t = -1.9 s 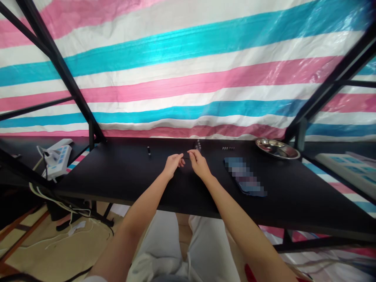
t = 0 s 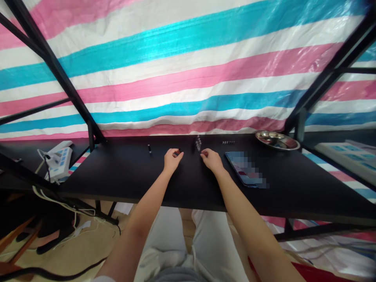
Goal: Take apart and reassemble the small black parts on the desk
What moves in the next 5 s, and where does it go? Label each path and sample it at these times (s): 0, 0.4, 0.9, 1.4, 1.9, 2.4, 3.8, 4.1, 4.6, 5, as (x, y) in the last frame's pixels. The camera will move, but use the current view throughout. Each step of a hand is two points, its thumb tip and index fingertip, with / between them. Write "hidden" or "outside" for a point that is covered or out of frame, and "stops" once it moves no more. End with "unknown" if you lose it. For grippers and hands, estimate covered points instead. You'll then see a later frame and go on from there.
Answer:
small black applicator stick: (177, 153) (181, 154) (188, 153) (192, 151) (193, 150) hidden hidden hidden hidden hidden
small black applicator stick: (149, 147) (149, 147) (149, 147) (149, 147) (149, 147) (149, 147) (180, 154) (181, 154) (176, 155) (170, 152)
small translucent gray cap: (150, 152) (150, 152) (150, 152) (150, 152) (150, 152) hidden (182, 158) (182, 158) (183, 158) (190, 156)
left hand: (183, 153)/(181, 153) (186, 156)/(185, 156) (192, 155)/(191, 155) stops
right hand: (202, 155)/(201, 154) (199, 152)/(200, 153) (199, 152)/(199, 152) (199, 152)/(199, 153) (199, 153)/(200, 153) (202, 152)/(202, 150) (183, 158)/(182, 159) (183, 159)/(185, 161) (182, 159)/(185, 162) (190, 160)/(189, 160)

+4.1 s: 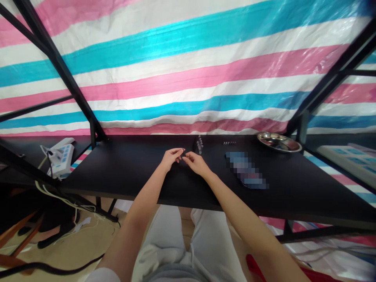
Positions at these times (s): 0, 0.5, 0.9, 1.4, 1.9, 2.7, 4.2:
small black applicator stick: (182, 153) (177, 154) (171, 151) (192, 153) (192, 157) (191, 153) (192, 153)
small translucent gray cap: (183, 157) (184, 157) (191, 155) (200, 155) (201, 157) (199, 155) (197, 154)
left hand: (184, 150)/(185, 150) (181, 148)/(181, 149) (173, 144)/(173, 146) (197, 152)/(195, 151) (195, 158)/(192, 156) (193, 153)/(193, 152) (195, 153)/(195, 153)
right hand: (183, 158)/(186, 160) (183, 158)/(186, 161) (190, 160)/(190, 159) (200, 156)/(201, 156) (200, 158)/(202, 157) (199, 158)/(200, 158) (196, 155)/(198, 158)

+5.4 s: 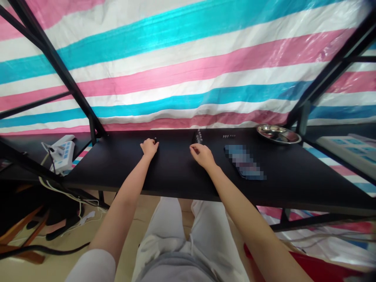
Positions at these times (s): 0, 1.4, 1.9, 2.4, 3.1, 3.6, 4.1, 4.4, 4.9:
small black applicator stick: hidden hidden (178, 147) (176, 147) (179, 147) (181, 147) (180, 147) (164, 143) (160, 142)
small translucent gray cap: (200, 143) (200, 144) (196, 145) (190, 147) (190, 149) (187, 149) (183, 150) hidden hidden
left hand: (157, 142)/(155, 145) (193, 148)/(195, 142) (182, 146)/(181, 145) (180, 146)/(180, 146) (184, 148)/(183, 147) (185, 149)/(184, 148) (185, 150)/(182, 151) (167, 146)/(166, 146) (162, 145)/(160, 146)
right hand: (191, 149)/(190, 149) (199, 147)/(200, 148) (196, 148)/(197, 149) (191, 150)/(191, 152) (190, 151)/(190, 152) (187, 151)/(188, 153) (186, 152)/(185, 153) stops

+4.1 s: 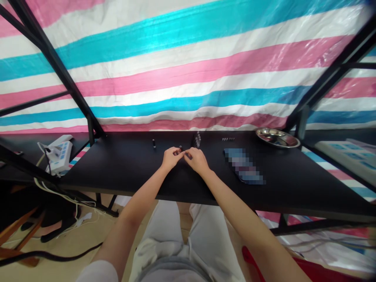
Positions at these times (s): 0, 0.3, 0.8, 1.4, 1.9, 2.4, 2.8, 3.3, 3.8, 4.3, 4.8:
small black applicator stick: (179, 150) (163, 145) (159, 144) stops
small translucent gray cap: (183, 153) hidden hidden hidden (159, 146) stops
small black applicator stick: hidden hidden hidden hidden hidden (195, 142) (190, 144) (187, 146) (172, 147) stops
small translucent gray cap: hidden hidden hidden hidden (199, 144) (199, 144) (199, 144) (198, 144) (195, 144) (191, 146) (187, 147)
left hand: (184, 152)/(182, 154) (166, 148)/(165, 148) (161, 147)/(159, 148) (161, 147)/(159, 148) (173, 149)/(171, 151) (190, 149)/(195, 141) (190, 147)/(189, 148) (188, 147)/(187, 146) (175, 147)/(175, 145) (174, 148)/(174, 146) (174, 150)/(175, 147)
right hand: (185, 154)/(184, 156) (185, 155)/(183, 154) (187, 155)/(184, 155) (192, 153)/(189, 154) (199, 154)/(198, 151) (196, 153)/(196, 148) (194, 152)/(195, 146) (193, 150)/(194, 145) (192, 154)/(192, 149) (193, 150)/(190, 148) (193, 147)/(191, 145)

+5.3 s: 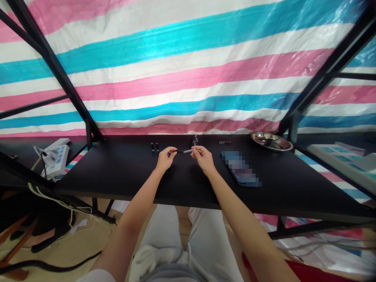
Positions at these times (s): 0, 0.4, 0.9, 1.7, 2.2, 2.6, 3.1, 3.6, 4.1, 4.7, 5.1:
small black applicator stick: (173, 153) (177, 155) (175, 153) (161, 146) stops
small translucent gray cap: (187, 151) (188, 155) (182, 156) (161, 150) stops
small black applicator stick: hidden hidden hidden hidden hidden hidden (190, 143) (188, 145) (182, 154) (177, 150) (178, 152)
small translucent gray cap: hidden hidden hidden hidden hidden hidden (196, 145) (196, 146) (195, 147) (188, 153) (187, 154)
left hand: (175, 153)/(177, 150) (181, 157)/(181, 154) (177, 152)/(179, 150) (146, 147)/(147, 145) (151, 147)/(151, 145) (166, 150)/(168, 148) (189, 154)/(189, 142) (188, 148)/(189, 147) (184, 156)/(184, 154) (177, 151)/(177, 150) (180, 153)/(181, 143)
right hand: (193, 149)/(192, 148) (189, 152)/(188, 152) (182, 157)/(183, 157) (161, 149)/(162, 150) (162, 152)/(163, 150) (169, 150)/(170, 149) (203, 146)/(204, 143) (195, 149)/(197, 147) (196, 149)/(195, 149) (186, 154)/(186, 156) (185, 155)/(186, 156)

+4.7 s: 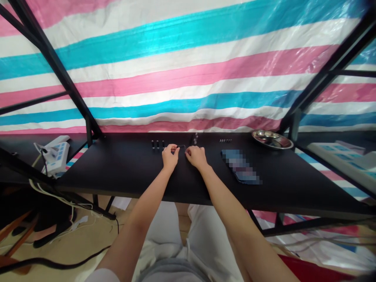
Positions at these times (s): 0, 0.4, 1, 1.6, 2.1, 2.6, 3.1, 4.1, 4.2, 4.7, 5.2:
small black applicator stick: (177, 147) (178, 150) (180, 152) (179, 151) (181, 151) (182, 152) (175, 147) (168, 142) stops
small translucent gray cap: (189, 150) (188, 151) (190, 151) (188, 151) (187, 151) (187, 151) (175, 151) hidden hidden (168, 147) (168, 147)
left hand: (178, 148)/(177, 147) (181, 151)/(182, 141) (182, 155)/(183, 140) (183, 150)/(184, 150) (184, 151)/(184, 149) (185, 153)/(185, 150) (157, 144)/(162, 142) (161, 143)/(168, 144) (172, 145)/(177, 145) (190, 148)/(191, 135) (191, 143)/(192, 142)
right hand: (187, 152)/(187, 153) (186, 153)/(186, 154) (188, 152)/(189, 154) (187, 152)/(187, 152) (186, 152)/(186, 153) (185, 152)/(185, 153) (175, 151)/(176, 152) (184, 148)/(182, 148) (190, 145)/(190, 147) (197, 147)/(195, 144) (197, 147)/(193, 144)

